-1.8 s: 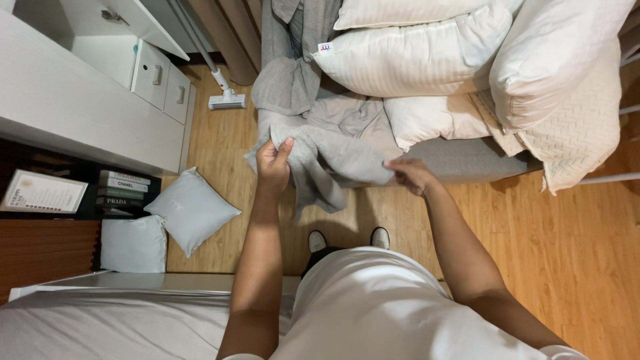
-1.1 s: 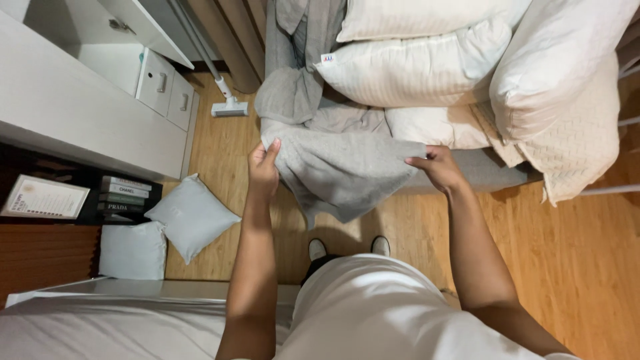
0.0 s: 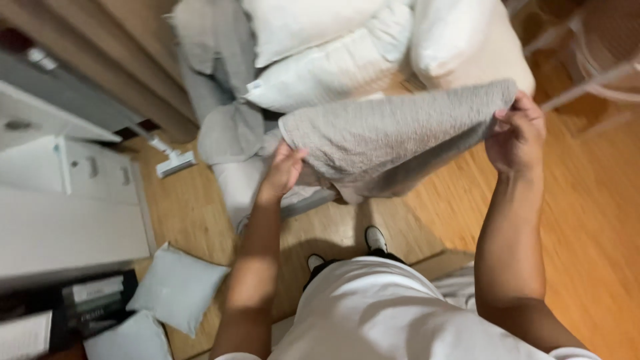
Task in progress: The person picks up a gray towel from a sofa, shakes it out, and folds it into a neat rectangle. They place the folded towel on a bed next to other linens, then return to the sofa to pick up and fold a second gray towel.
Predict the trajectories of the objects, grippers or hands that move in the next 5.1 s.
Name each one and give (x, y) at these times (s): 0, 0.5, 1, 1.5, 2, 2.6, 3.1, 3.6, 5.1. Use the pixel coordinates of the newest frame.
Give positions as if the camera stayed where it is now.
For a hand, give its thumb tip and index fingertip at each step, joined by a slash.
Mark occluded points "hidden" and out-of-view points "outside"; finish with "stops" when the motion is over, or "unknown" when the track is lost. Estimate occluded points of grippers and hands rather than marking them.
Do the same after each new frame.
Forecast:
gray towel: (390, 138) (428, 143) (432, 143) (440, 124) (446, 135) (462, 142) (402, 158) (372, 174) (395, 148)
left hand: (305, 150)/(302, 128) (340, 127)/(347, 115) (365, 117)/(366, 110) (376, 107)/(369, 100) (379, 132)/(370, 127) (378, 152)/(376, 157) (354, 134)/(354, 118) (325, 138)/(323, 122) (315, 147)/(303, 125)
right hand: (498, 114)/(500, 99) (539, 117)/(550, 114) (518, 119)/(522, 102) (533, 80)/(538, 72) (535, 70)/(548, 66) (540, 101)/(565, 84) (494, 145)/(513, 131) (457, 144)/(453, 158) (478, 110)/(488, 85)

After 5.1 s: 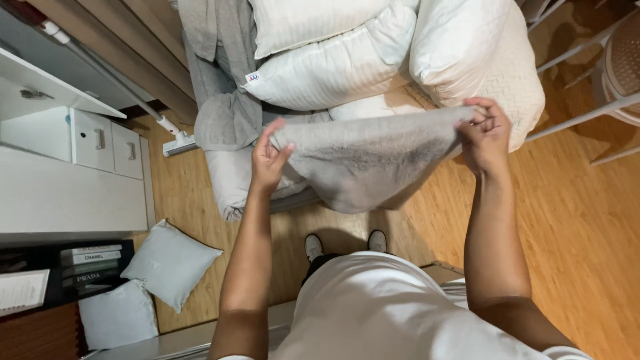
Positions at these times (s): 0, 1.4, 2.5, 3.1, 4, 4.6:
gray towel: (370, 155) (335, 163) (407, 138) (421, 142) (357, 160) (385, 146)
left hand: (291, 145)/(280, 122) (294, 143)/(303, 135) (332, 144)/(299, 95) (338, 129)/(343, 122) (273, 149)/(274, 136) (293, 150)/(262, 111)
right hand: (460, 125)/(474, 101) (399, 154)/(408, 155) (518, 85)/(540, 65) (520, 78)/(535, 66) (414, 113)/(429, 98) (471, 91)/(489, 74)

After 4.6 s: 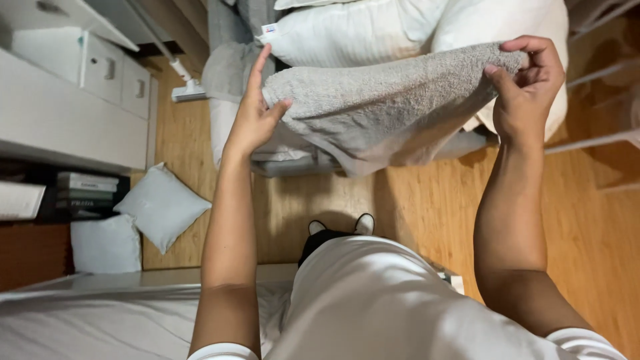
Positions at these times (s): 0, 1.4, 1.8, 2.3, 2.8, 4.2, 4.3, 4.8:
gray towel: (385, 108) (407, 111) (410, 104) (376, 132) (385, 127) (386, 132) (380, 127) (374, 125)
left hand: (292, 96)/(267, 47) (332, 109)/(328, 75) (327, 113)/(315, 87) (306, 133)/(296, 113) (280, 133)/(269, 112) (299, 131)/(294, 108) (294, 138)/(290, 109) (278, 142)/(276, 106)
right hand: (486, 65)/(509, 48) (541, 40)/(554, 32) (503, 64)/(518, 30) (451, 58)/(456, 50) (462, 56)/(478, 40) (469, 68)/(464, 34) (466, 64)/(457, 35) (459, 49)/(457, 36)

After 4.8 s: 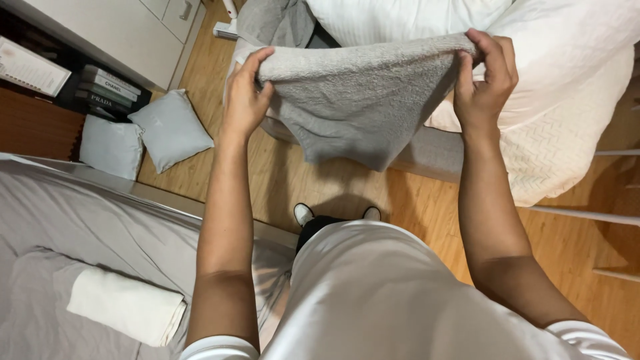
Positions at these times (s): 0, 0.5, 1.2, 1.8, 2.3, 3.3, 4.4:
gray towel: (360, 100) (328, 104) (250, 94) (241, 72) (222, 73) (299, 85) (202, 154)
left hand: (265, 87)/(272, 48) (231, 81)/(229, 61) (171, 79)/(160, 69) (140, 44)/(145, 45) (121, 41)/(132, 45) (243, 137)/(237, 117) (108, 194)/(112, 190)
right hand: (467, 47)/(470, 32) (431, 44)/(423, 33) (349, 42)/(351, 32) (339, 13)/(346, 5) outside outside (244, 86)/(236, 77)

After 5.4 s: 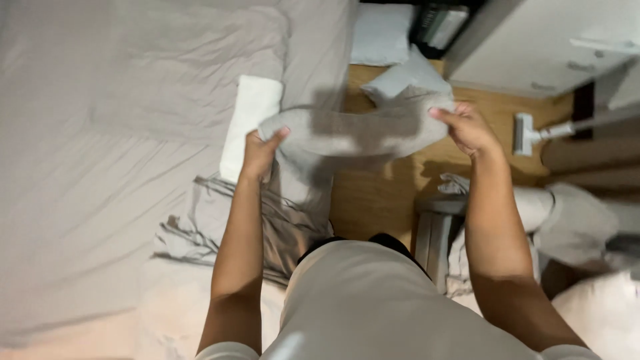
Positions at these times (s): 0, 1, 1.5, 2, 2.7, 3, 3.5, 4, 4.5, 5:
gray towel: (352, 135) (319, 101) (288, 94) (262, 75) (239, 57) (249, 39) (263, 54) (262, 47) (268, 116) (224, 115)
left hand: (291, 128)/(286, 124) (257, 153)/(248, 154) (226, 146)/(217, 147) (214, 147)/(204, 130) (162, 132)/(162, 132) (197, 114)/(163, 105) (197, 135)/(186, 137) (192, 151)/(180, 158) (185, 200)/(171, 206) (158, 205)/(146, 206)
right hand: (431, 112)/(430, 107) (352, 22)/(352, 10) (312, 3)/outside outside outside outside outside outside outside (240, 18)/(245, 9)

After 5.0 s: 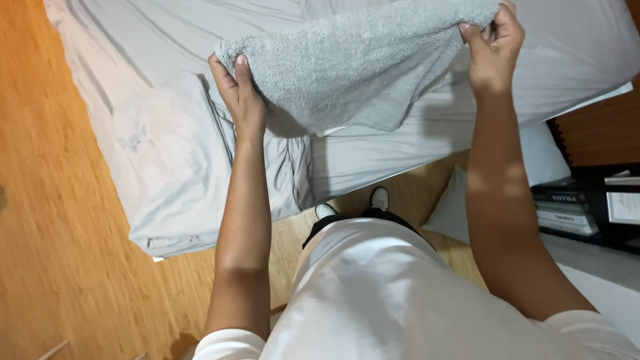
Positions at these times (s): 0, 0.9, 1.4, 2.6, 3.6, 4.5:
gray towel: (355, 68) (509, 69) (550, 54) (500, 50) (476, 57) (493, 58)
left hand: (237, 59)/(232, 49) (410, 56)/(402, 59) (460, 51)/(444, 40) (438, 94)/(434, 86) (452, 71)/(427, 69) (454, 76)/(434, 84)
right hand: (462, 24)/(475, 26) (626, 5)/outside outside (573, 29)/(572, 15) (516, 37)/(513, 24) (545, 26)/(544, 39)

